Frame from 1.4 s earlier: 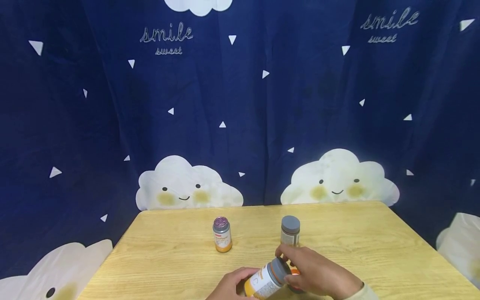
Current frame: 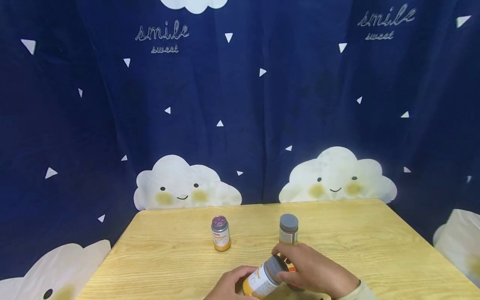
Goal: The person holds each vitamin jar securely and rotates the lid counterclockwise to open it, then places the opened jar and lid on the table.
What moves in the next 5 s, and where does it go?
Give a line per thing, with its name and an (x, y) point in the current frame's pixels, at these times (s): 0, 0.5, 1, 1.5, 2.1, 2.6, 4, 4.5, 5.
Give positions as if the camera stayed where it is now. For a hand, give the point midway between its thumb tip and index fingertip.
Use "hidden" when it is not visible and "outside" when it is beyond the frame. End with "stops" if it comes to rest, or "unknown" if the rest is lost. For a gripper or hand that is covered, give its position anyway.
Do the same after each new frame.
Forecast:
gray vitamin jar with white and orange label: (261, 282) (261, 281) (262, 282) (261, 282) (261, 282) (261, 282) (257, 279) (254, 251) (255, 234)
gray lid with orange inside: (276, 268) (276, 267) (276, 269) (275, 268) (277, 269) (276, 269) (271, 260) (272, 258) (263, 270)
left hand: (262, 281) (262, 281) (262, 281) (262, 281) (262, 281) (262, 280) (260, 280) (259, 256) (261, 238)
right hand: (276, 267) (274, 265) (277, 263) (276, 267) (276, 272) (272, 262) (267, 262) (269, 259) (263, 271)

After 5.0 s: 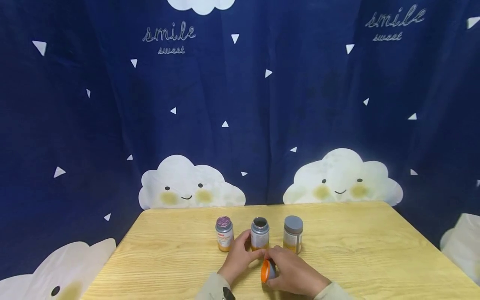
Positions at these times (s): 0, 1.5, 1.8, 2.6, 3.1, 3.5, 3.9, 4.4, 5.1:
gray lid with orange inside: (268, 272) (263, 274) (261, 275) (262, 279) stops
left hand: (265, 240) (262, 236) (261, 235) (250, 244) (282, 243) (293, 237) (298, 238) (297, 238) (292, 241)
right hand: (268, 272) (265, 281) (263, 282) (265, 283) (287, 266) (304, 259) stops

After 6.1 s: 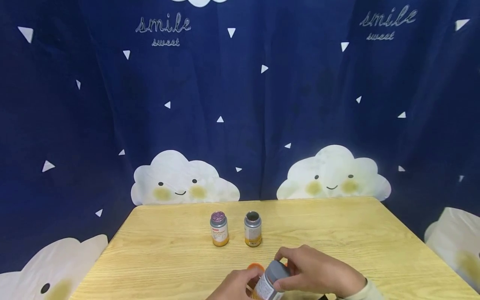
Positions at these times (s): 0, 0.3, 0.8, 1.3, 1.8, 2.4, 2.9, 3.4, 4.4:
right hand: (277, 276) (280, 282) (283, 284) (280, 283) (278, 285) (278, 285) (277, 288) (274, 284) (276, 278)

